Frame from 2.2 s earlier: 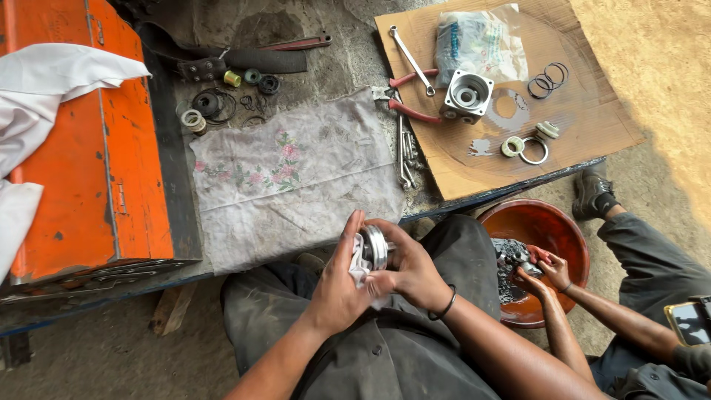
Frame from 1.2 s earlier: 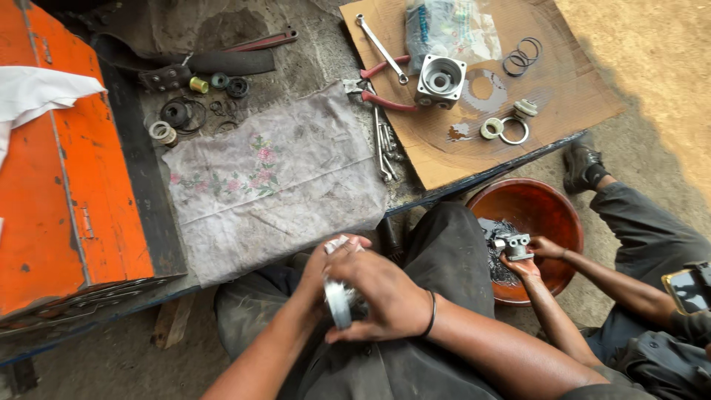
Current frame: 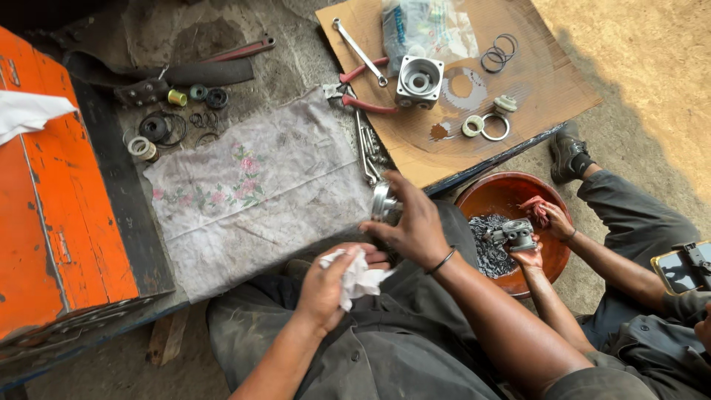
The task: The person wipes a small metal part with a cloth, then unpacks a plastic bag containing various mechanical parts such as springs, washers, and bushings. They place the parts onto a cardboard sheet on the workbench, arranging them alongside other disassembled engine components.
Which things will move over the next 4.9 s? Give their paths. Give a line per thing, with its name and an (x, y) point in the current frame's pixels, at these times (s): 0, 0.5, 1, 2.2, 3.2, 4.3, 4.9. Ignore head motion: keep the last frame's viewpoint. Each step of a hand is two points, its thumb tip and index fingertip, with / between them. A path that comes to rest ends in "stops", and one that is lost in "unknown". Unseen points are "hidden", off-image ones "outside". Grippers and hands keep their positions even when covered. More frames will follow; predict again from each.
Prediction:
round silver metal piston: (384, 204) (413, 130) (414, 138) stops
small white wiping cloth: (355, 276) (320, 266) (337, 258) (252, 213) (258, 214) stops
clear plastic parts bag: (428, 32) (428, 32) (428, 32) (428, 32) (401, 7) (341, 271) (331, 248)
left hand: (353, 251)/(368, 251) (314, 238)/(326, 243) (335, 240)/(344, 221) (278, 228)/(259, 222) (272, 245)/(259, 233) (325, 273)/(324, 271) (324, 248)/(328, 247)
right hand: (360, 226)/(388, 174) (388, 142)/(423, 119) (342, 269)/(341, 251) (458, 79)/(454, 77) outside (361, 250)/(352, 251) (343, 265)/(346, 254)

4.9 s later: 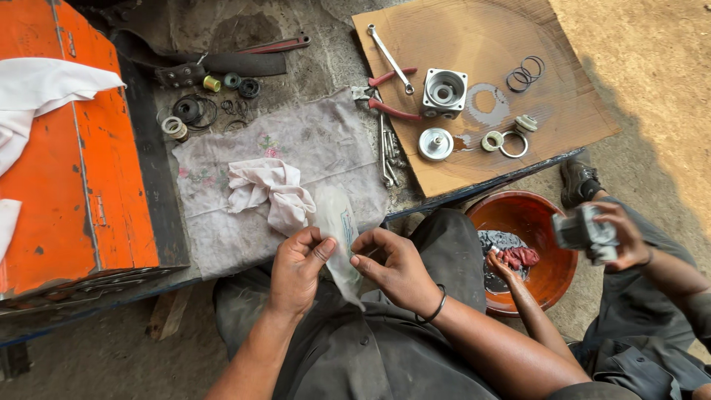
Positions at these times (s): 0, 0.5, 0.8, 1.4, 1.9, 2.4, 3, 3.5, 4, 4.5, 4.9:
clear plastic parts bag: (339, 241) (336, 237) (373, 256) (413, 355) (417, 380) (359, 345) (366, 244) (351, 262) (363, 237) (354, 251) (357, 248)
left hand: (332, 241)/(337, 240) (320, 236)/(319, 225) (332, 256)/(336, 229) (377, 342)/(377, 324) (353, 370)/(356, 347) (288, 303)/(298, 285) (325, 254)/(329, 241) (360, 255)/(347, 257) (365, 267)/(356, 262) (344, 245)/(332, 252) (352, 248)/(350, 250)
right hand: (350, 259)/(353, 250) (373, 248)/(368, 239) (432, 234)/(419, 240) (616, 374)/outside (575, 385)/outside (473, 354)/(472, 348) (406, 221)/(399, 224) (389, 221)/(398, 200) (368, 260)/(373, 266) (375, 255)/(378, 254) (361, 254)/(354, 247)

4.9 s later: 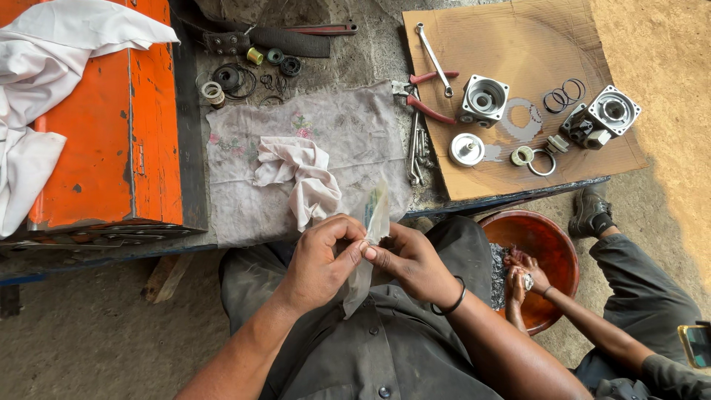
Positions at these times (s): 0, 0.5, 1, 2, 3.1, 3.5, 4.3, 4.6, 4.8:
clear plastic parts bag: (368, 244) (382, 227) (372, 223) (375, 214) (378, 173) (373, 179) (376, 184) (379, 184) (382, 185)
left hand: (364, 242)/(361, 245) (357, 238)/(348, 240) (370, 227)/(365, 225) (368, 193)/(367, 186) (360, 168)/(360, 166) (360, 169)/(355, 169) (366, 165)/(353, 160) (337, 152)/(332, 157) (348, 162)/(342, 166)
right hand: (370, 250)/(363, 243) (379, 251)/(394, 257) (382, 233)/(398, 231) (386, 204)/(390, 200) (389, 173)/(400, 165) (380, 177)/(388, 179) (383, 161)/(397, 169) (414, 149)/(422, 162) (415, 156)/(421, 147)

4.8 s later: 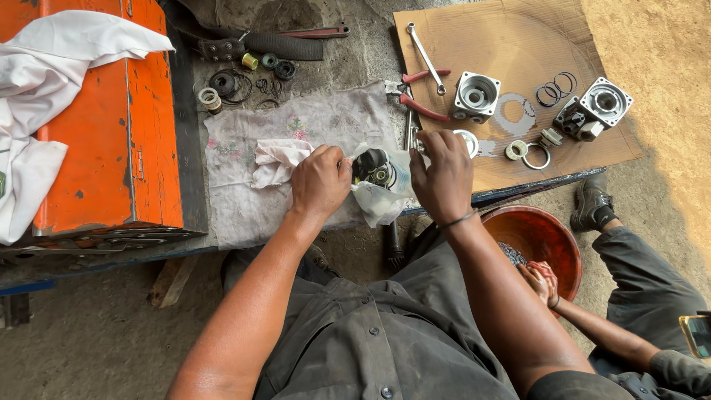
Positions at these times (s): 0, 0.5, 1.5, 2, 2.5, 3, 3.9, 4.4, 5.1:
black cylindrical bushing: hidden hidden (375, 172) (382, 171) (374, 176) (374, 178) (362, 181) (352, 187) (355, 196)
left hand: (347, 160)/(341, 165) (361, 174)/(353, 176) (356, 182)/(350, 158) (367, 181)/(361, 171) (366, 181)/(361, 185) (369, 182)/(360, 186) (364, 195)/(362, 164) (355, 204)/(355, 177) (357, 212)/(360, 185)
right hand: (411, 152)/(417, 143) (377, 166)/(390, 158) (380, 184)/(385, 165) (397, 167)/(386, 167) (385, 171)/(378, 168) (376, 180)/(376, 169) (380, 175)/(371, 171) (389, 183)/(380, 174) (385, 186)/(386, 184)

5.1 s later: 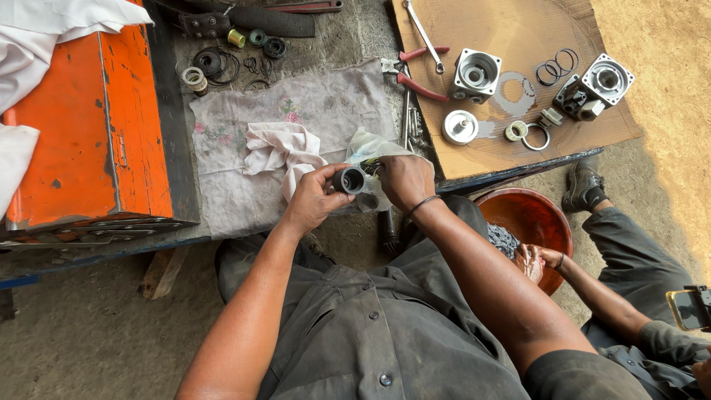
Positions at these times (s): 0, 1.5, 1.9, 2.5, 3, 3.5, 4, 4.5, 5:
black cylindrical bushing: (350, 180) (353, 165) (355, 165) (346, 163) (349, 186) hidden hidden hidden hidden
bunch of black and white O-rings: (372, 166) (389, 155) (399, 160) (392, 161) (395, 155) (398, 154) (390, 162) (387, 157) (377, 163)
left hand: (352, 196)/(354, 169) (359, 181)/(355, 155) (361, 181)/(357, 155) (355, 177)/(355, 154) (365, 162)/(366, 159) (379, 175)/(371, 172) (368, 166)/(360, 168) (378, 159)/(373, 159) (374, 168)/(369, 159)
right hand: (380, 170)/(381, 168) (401, 144)/(404, 140) (412, 139)/(410, 140) (400, 159)/(391, 139) (402, 162)/(394, 140) (409, 152)/(403, 139) (405, 159)/(405, 151) (387, 173)/(393, 136) (379, 173)/(378, 157)

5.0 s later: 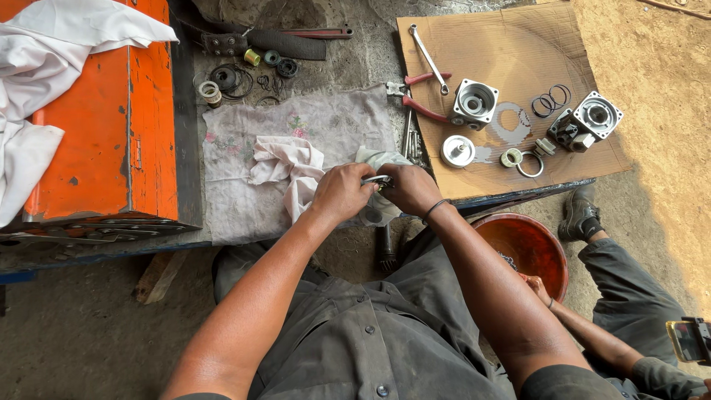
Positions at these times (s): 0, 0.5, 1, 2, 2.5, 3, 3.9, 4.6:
bunch of black and white O-rings: (379, 181) (376, 161) (376, 156) (427, 157) (463, 130) (483, 79) (475, 88) (480, 86)
large black O-ring: hidden hidden hidden (398, 142) (434, 117) (466, 71) (447, 94) (445, 95)
left hand: (376, 186)/(371, 176) (348, 169)/(348, 168) (346, 157)/(349, 156) (374, 164)/(369, 144) (421, 115)/(419, 121) (462, 65)/(451, 77) (451, 95)/(453, 60) (463, 77)/(456, 78)
right hand: (380, 191)/(380, 175) (384, 160)/(379, 151) (389, 159)/(385, 148) (423, 144)/(416, 142) (464, 121)/(458, 115) (484, 70)/(482, 68) (483, 78)/(478, 81) (492, 83)/(486, 83)

